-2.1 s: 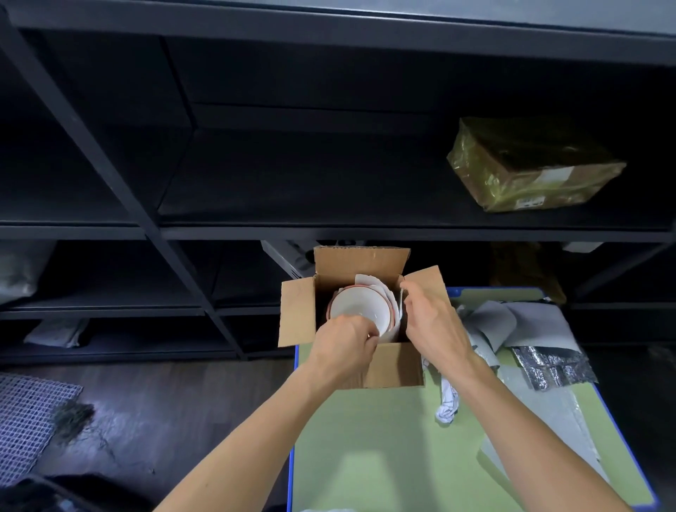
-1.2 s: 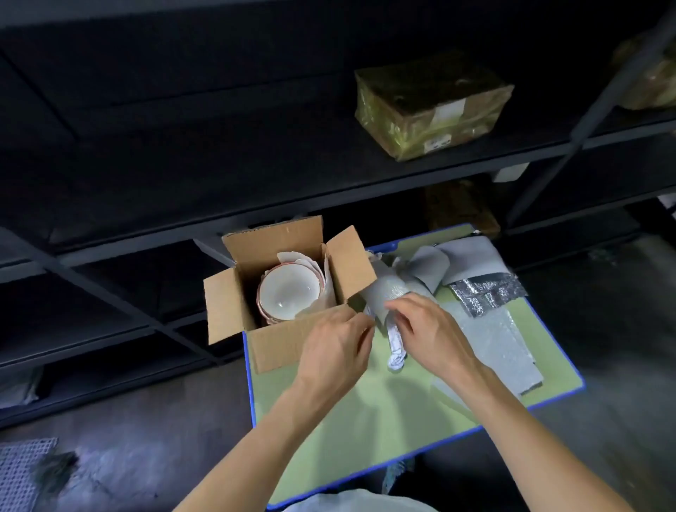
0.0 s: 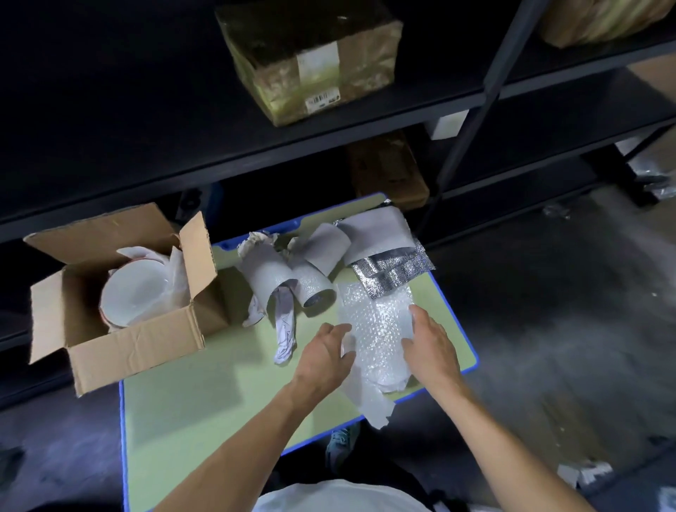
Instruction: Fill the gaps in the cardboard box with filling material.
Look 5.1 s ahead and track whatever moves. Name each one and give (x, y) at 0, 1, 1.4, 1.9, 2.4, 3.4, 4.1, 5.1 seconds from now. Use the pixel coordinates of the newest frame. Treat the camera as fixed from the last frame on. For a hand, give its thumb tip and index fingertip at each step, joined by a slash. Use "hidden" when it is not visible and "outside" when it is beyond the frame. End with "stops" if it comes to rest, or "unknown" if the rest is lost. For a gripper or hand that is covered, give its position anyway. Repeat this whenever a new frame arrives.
white foam wrap sheet: (378, 340) (270, 321) (154, 318) (22, 291) (48, 303) (71, 293) (75, 289) (88, 271)
left hand: (350, 350)/(349, 325) (240, 310)/(232, 329) (112, 320)/(124, 325) (1, 322)/(5, 291) (47, 342)/(40, 318) (58, 309)/(73, 300) (68, 306)/(69, 313) (82, 288)/(81, 295)
right hand: (406, 340)/(414, 306) (301, 296)/(306, 302) (187, 295)/(199, 297) (63, 254)/(41, 247) (65, 251)/(46, 275) (106, 262)/(97, 270) (113, 261)/(108, 260) (145, 274)/(141, 276)

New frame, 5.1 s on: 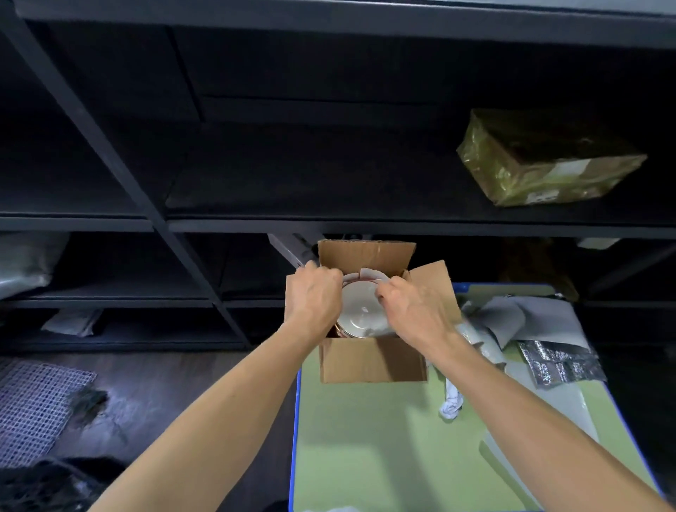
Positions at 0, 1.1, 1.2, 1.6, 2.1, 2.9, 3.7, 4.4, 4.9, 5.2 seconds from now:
white foam wrap sheet: (348, 280) (332, 297) stops
white foam wrap sheet with torn corner: (539, 428) (539, 428) (539, 428) (539, 428) (539, 428) (595, 461) (477, 363) (378, 322) (345, 275) (336, 287)
left hand: (325, 289)/(326, 296) (352, 308)/(355, 319) (372, 325)/(371, 337) (468, 375)/(466, 383) (525, 446)/(508, 406) (511, 424)/(495, 407) (399, 343)/(403, 337) (341, 315)/(350, 306) (324, 334)/(321, 334) (317, 328)/(311, 323)
right hand: (393, 298)/(383, 298) (406, 313)/(399, 312) (415, 321)/(409, 318) (492, 380)/(481, 368) (564, 458)/(572, 424) (565, 430)/(561, 427) (468, 340)/(465, 336) (405, 287)/(399, 294) (375, 245)/(361, 238) (366, 242)/(347, 248)

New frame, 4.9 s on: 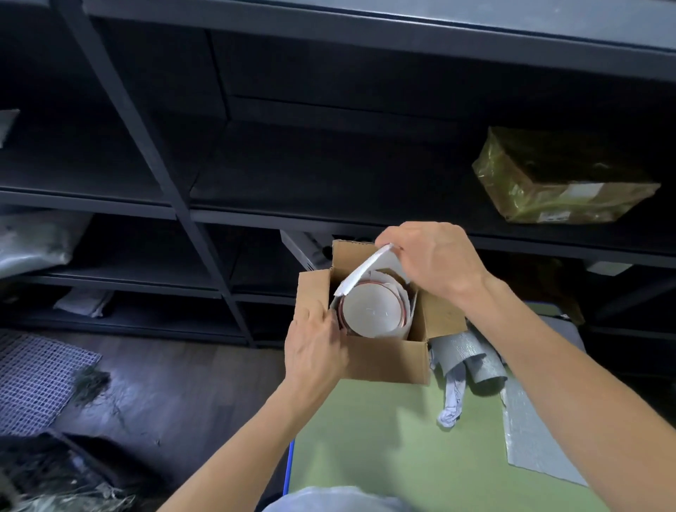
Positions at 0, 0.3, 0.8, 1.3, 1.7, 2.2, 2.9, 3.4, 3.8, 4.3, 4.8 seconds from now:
white foam wrap sheet with torn corner: (362, 271) (350, 283) (336, 273) (341, 286) (336, 299) (341, 296) (338, 288) (344, 307) (341, 315) stops
left hand: (333, 330)/(329, 330) (327, 323)/(321, 318) (327, 291)/(329, 276) (324, 306)/(329, 287) (320, 333)/(325, 308) (328, 326)/(329, 303) (331, 295)/(322, 283) (338, 291)/(331, 295) (338, 284)/(331, 280) (333, 269)/(328, 280) (337, 274)/(331, 281)
right hand: (390, 248)/(378, 240) (382, 243)/(363, 248) (374, 241)/(360, 246) (377, 247)/(356, 258) (347, 258)/(318, 267) (357, 263)/(333, 264) (351, 266)/(331, 254) (338, 318)/(344, 317) (367, 324)/(363, 327) stops

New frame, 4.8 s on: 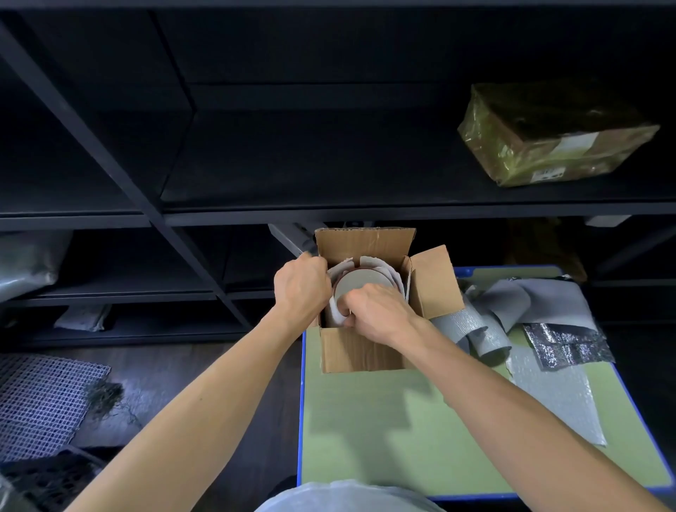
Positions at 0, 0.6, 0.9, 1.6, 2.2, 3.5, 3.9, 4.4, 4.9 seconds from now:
curled bubble wrap piece: (458, 325) (458, 325) (458, 325) (458, 325) (458, 325) (458, 325) (590, 287) outside outside
left hand: (324, 265)/(319, 273) (326, 269)/(319, 274) (328, 266)/(319, 274) (337, 293)/(334, 275) (386, 317)/(386, 303) (489, 352)/(484, 344) (485, 336)/(462, 313) (510, 333)/(483, 294) (516, 351)/(512, 309)
right hand: (361, 316)/(355, 322) (370, 310)/(368, 316) (376, 311)/(375, 319) (380, 317)/(380, 317) (438, 337)/(427, 332) (542, 327)/(538, 304) (479, 329)/(469, 297) (547, 322)/(518, 302) (541, 328)/(517, 320)

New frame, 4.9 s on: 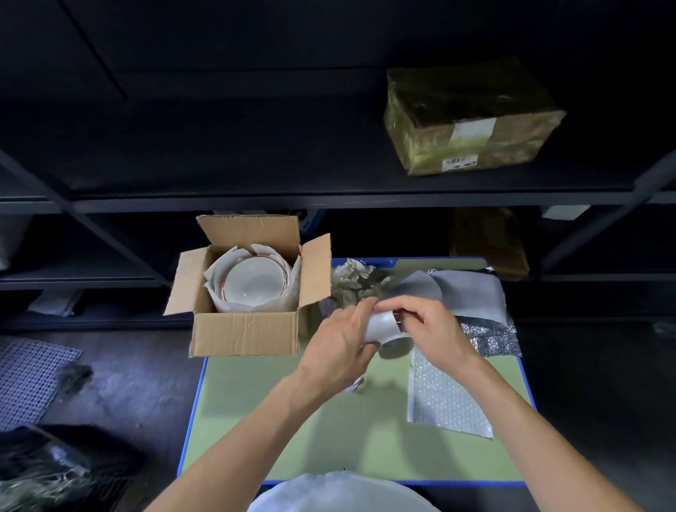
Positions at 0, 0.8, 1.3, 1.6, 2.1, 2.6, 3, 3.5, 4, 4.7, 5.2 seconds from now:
curled bubble wrap piece: (382, 327) (298, 320) (261, 320) (235, 325) (234, 328) (283, 305) (296, 264) (282, 264) (290, 262) stops
left hand: (375, 339)/(377, 298) (304, 337)/(309, 286) (260, 334)/(272, 293) (240, 338)/(248, 324) (228, 337)/(227, 332) (272, 315)/(277, 303) (292, 267)/(286, 257) (282, 273)/(275, 255) (280, 266)/(278, 263) (278, 264)/(278, 261) (275, 270)/(270, 258)
right hand: (404, 317)/(375, 308) (307, 334)/(288, 308) (266, 326)/(263, 296) (242, 328)/(245, 317) (231, 338)/(231, 319) (281, 310)/(276, 295) (310, 268)/(301, 253) (294, 257)/(281, 253) (299, 262)/(291, 250) (296, 265)/(295, 270) (302, 285)/(298, 278)

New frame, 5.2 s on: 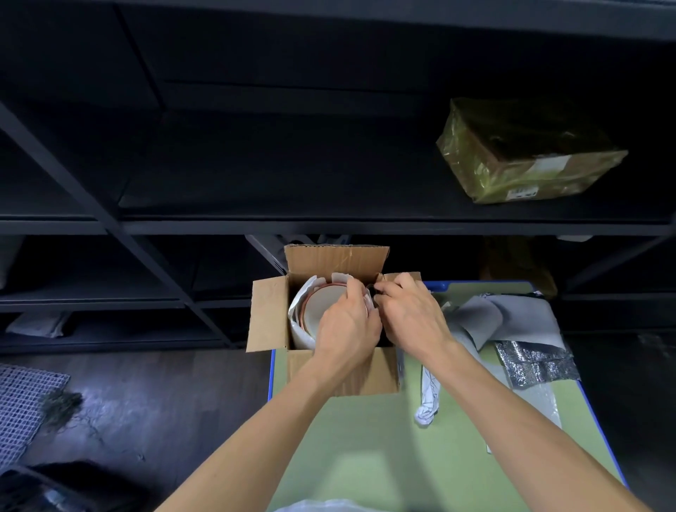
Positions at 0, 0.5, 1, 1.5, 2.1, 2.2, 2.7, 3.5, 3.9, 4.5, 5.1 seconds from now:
curled bubble wrap piece: (463, 340) (463, 340) (463, 340) (465, 347) (503, 372) (507, 371) (492, 373) (508, 366) (512, 372) (505, 356) (462, 371)
left hand: (371, 303)/(361, 290) (384, 359)/(386, 359) (447, 406)/(450, 397) (455, 401)/(452, 384) (520, 386)/(497, 347) (518, 383)/(503, 356) (470, 384)/(483, 365) (493, 353)/(491, 362) (507, 381)/(500, 353) (498, 345)/(489, 331) (447, 352)/(440, 345)
right hand: (391, 318)/(385, 310) (432, 353)/(422, 341) (480, 395)/(471, 376) (462, 359)/(482, 350) (507, 386)/(501, 374) (516, 385)/(513, 375) (499, 377)/(482, 363) (505, 378)/(499, 359) (519, 365)/(520, 357) (499, 354)/(504, 327) (466, 366)/(460, 345)

